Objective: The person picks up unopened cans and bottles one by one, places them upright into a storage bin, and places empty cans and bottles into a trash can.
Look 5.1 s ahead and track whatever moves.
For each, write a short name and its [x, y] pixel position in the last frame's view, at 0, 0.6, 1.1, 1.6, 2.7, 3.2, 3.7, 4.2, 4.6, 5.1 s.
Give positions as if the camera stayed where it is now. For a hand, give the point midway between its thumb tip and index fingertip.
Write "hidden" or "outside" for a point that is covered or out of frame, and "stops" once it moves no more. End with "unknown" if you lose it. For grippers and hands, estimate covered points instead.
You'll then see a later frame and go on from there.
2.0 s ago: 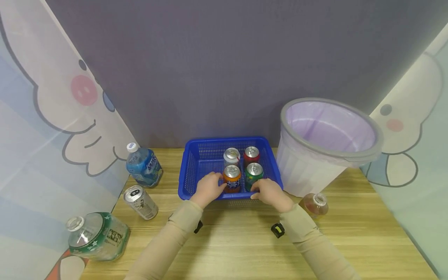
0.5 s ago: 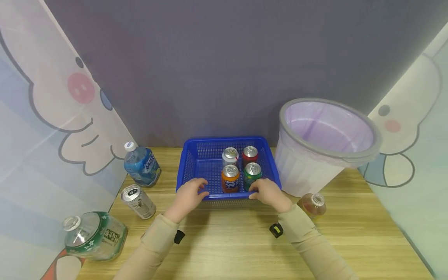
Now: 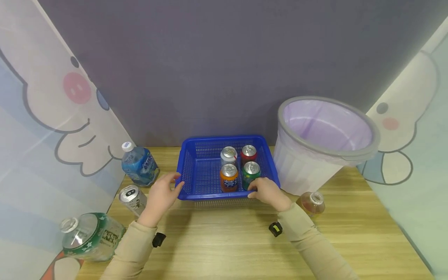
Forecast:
tall slim silver can: [134, 200] [134, 200] [134, 200] [140, 203] [142, 203] [143, 202] [144, 202] [144, 203] [146, 199] [151, 193]
left hand: [178, 182] [137, 182] [132, 192] [129, 199] [131, 197] [131, 196] [131, 196] [132, 198] [135, 197] [140, 190]

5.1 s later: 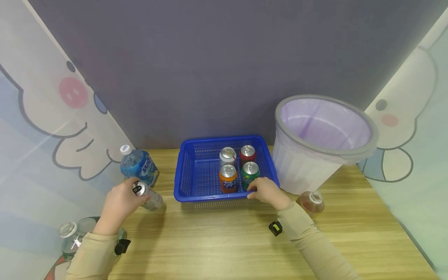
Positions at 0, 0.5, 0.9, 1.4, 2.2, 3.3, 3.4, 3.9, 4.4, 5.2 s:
tall slim silver can: [148, 197] [153, 189] [162, 179] [177, 179] [189, 183] [199, 182] [199, 182] [200, 178] [204, 169] [204, 161]
left hand: [138, 193] [144, 185] [153, 176] [169, 175] [183, 180] [200, 181] [200, 180] [201, 172] [203, 163] [204, 155]

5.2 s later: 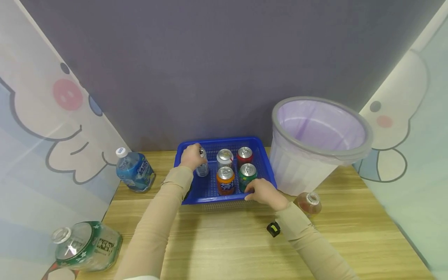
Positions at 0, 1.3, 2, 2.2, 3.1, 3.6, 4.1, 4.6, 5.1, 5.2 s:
left hand: [201, 156] [199, 152] [200, 187] [200, 201] [200, 205] stops
right hand: [245, 200] [245, 200] [245, 200] [245, 200] [245, 200] [248, 194] [261, 179] [298, 156] [324, 154] [326, 156]

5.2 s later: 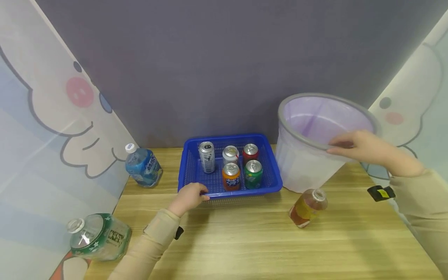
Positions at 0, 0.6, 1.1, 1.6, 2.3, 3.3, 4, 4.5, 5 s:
left hand: [207, 200] [207, 200] [208, 199] [210, 199] [227, 199] [291, 195] [316, 207] [321, 209] [321, 209]
right hand: [332, 152] [340, 154] stops

